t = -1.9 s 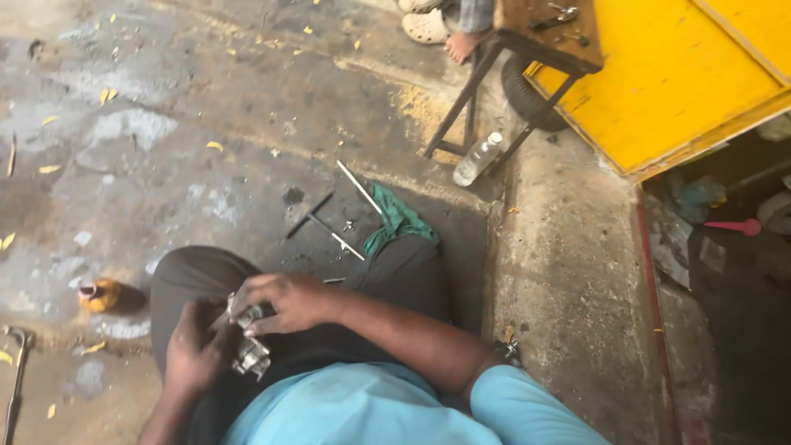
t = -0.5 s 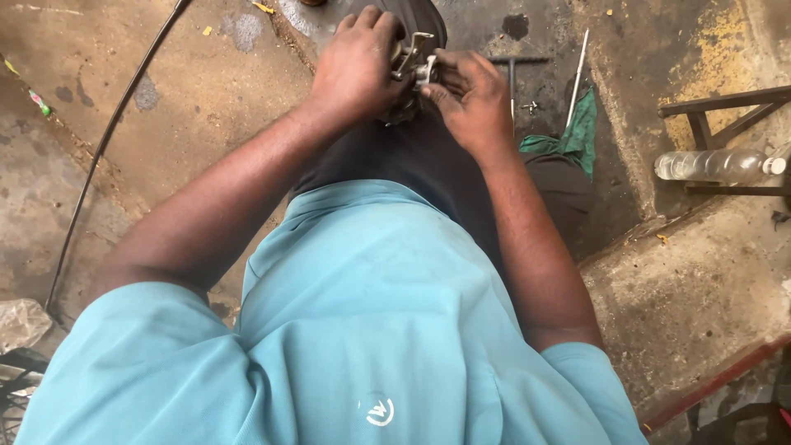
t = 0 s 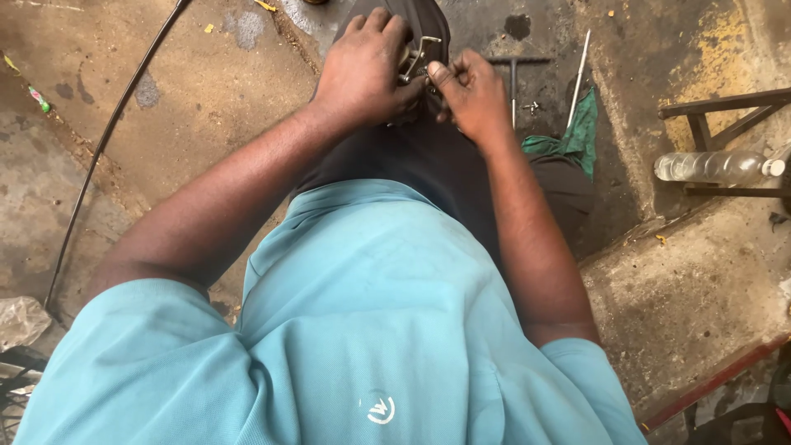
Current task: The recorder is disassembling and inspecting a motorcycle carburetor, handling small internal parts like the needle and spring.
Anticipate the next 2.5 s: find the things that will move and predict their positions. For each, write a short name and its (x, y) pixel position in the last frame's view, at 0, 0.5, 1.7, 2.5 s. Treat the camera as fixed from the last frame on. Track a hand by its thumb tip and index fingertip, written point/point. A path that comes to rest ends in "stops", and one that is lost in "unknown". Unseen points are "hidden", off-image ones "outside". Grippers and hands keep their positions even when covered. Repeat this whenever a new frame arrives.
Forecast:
metal carburetor: (412, 77) (403, 79) (388, 68) (390, 72)
left hand: (416, 81)/(399, 41) (411, 80)/(393, 32) (400, 60)/(387, 23) (403, 69)/(388, 25)
right hand: (432, 66)/(448, 80) (435, 91)/(428, 47) (399, 78)/(420, 44) (400, 78)/(423, 41)

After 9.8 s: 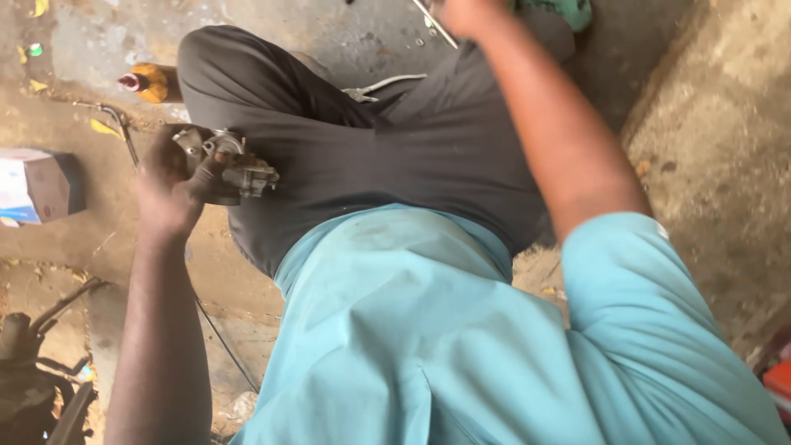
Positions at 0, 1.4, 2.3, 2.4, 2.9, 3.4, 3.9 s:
metal carburetor: (227, 167) (204, 166) (239, 138) (240, 138) (242, 139) (240, 155) (248, 150)
left hand: (220, 153)/(204, 133) (217, 170)/(172, 141) (250, 143)/(210, 124) (250, 144)/(210, 124) (249, 144)/(208, 118) (247, 151)/(206, 121) (255, 152)/(215, 132)

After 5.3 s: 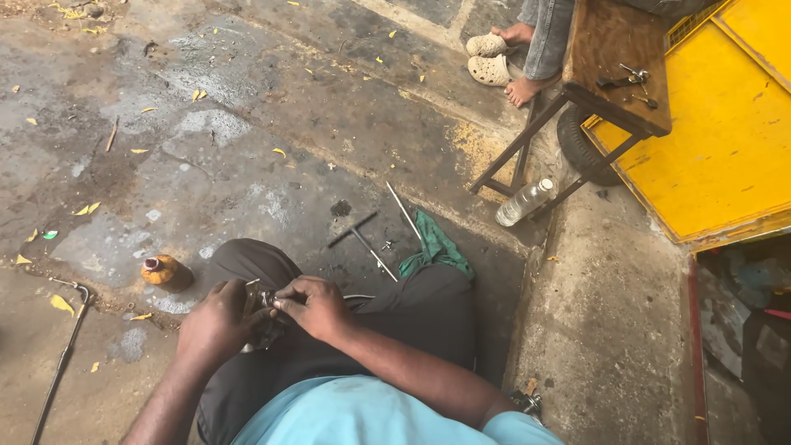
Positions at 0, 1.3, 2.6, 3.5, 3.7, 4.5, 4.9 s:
metal carburetor: (260, 314) (262, 314) (255, 310) (242, 311) stops
left hand: (269, 312)/(243, 297) (268, 312)/(244, 298) (261, 316)/(239, 295) (256, 314)/(226, 292) stops
right hand: (278, 302)/(280, 297) (271, 302)/(283, 295) (270, 300)/(278, 291) (254, 301)/(262, 292) (257, 300)/(255, 292) (254, 300)/(255, 292) (262, 300)/(256, 293)

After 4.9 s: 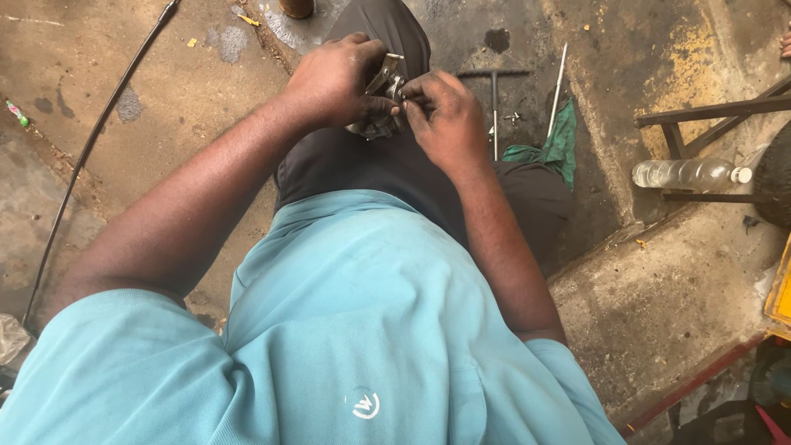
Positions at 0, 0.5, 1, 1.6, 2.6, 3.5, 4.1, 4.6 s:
metal carburetor: (383, 98) (384, 98) (382, 95) (377, 95) (366, 59) (377, 63) (382, 53) (396, 64)
steel pliers: hidden hidden hidden (477, 144) (422, 118) (524, 123) (583, 149) (468, 100)
left hand: (393, 113)/(377, 64) (394, 113)/(377, 66) (390, 108)/(375, 63) (386, 110)/(379, 65) (370, 67)/(355, 12) (383, 68)/(371, 22) (409, 35)/(403, 12) (420, 38)/(418, 23)
right hand: (408, 104)/(408, 93) (405, 99)/(411, 93) (402, 94)/(417, 93) (400, 90)/(415, 90) (436, 126)/(438, 126) (509, 138)/(524, 113) (572, 163)/(588, 129) (506, 137)/(492, 118)

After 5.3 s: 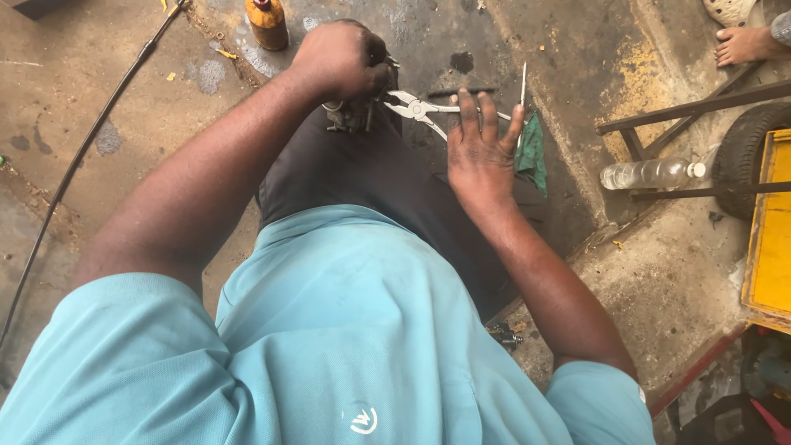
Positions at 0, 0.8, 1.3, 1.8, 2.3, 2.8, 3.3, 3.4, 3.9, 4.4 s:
metal carburetor: (358, 96) (352, 91) (338, 84) (340, 84) (358, 82) (359, 81) (357, 88) (355, 90) (356, 83) (355, 116)
steel pliers: (426, 112) (417, 108) (396, 87) (391, 82) (407, 89) (498, 127) (402, 96) (399, 90) (400, 93) (399, 120)
left hand: (382, 73)/(377, 63) (370, 61)/(366, 49) (353, 46)/(346, 55) (355, 49)/(347, 57) (344, 36)/(336, 44) (348, 41)/(340, 43) (349, 47)/(340, 45) (349, 49)/(341, 46) (352, 111)/(345, 53) (353, 151)/(340, 78)
right hand: (456, 137)/(460, 116) (445, 144)/(435, 115) (439, 111)/(407, 82) (433, 102)/(397, 82) (417, 137)/(409, 101) (489, 120)/(485, 124) (420, 131)/(417, 104) (421, 125)/(411, 98) (422, 119)/(414, 91) (418, 147)/(412, 114)

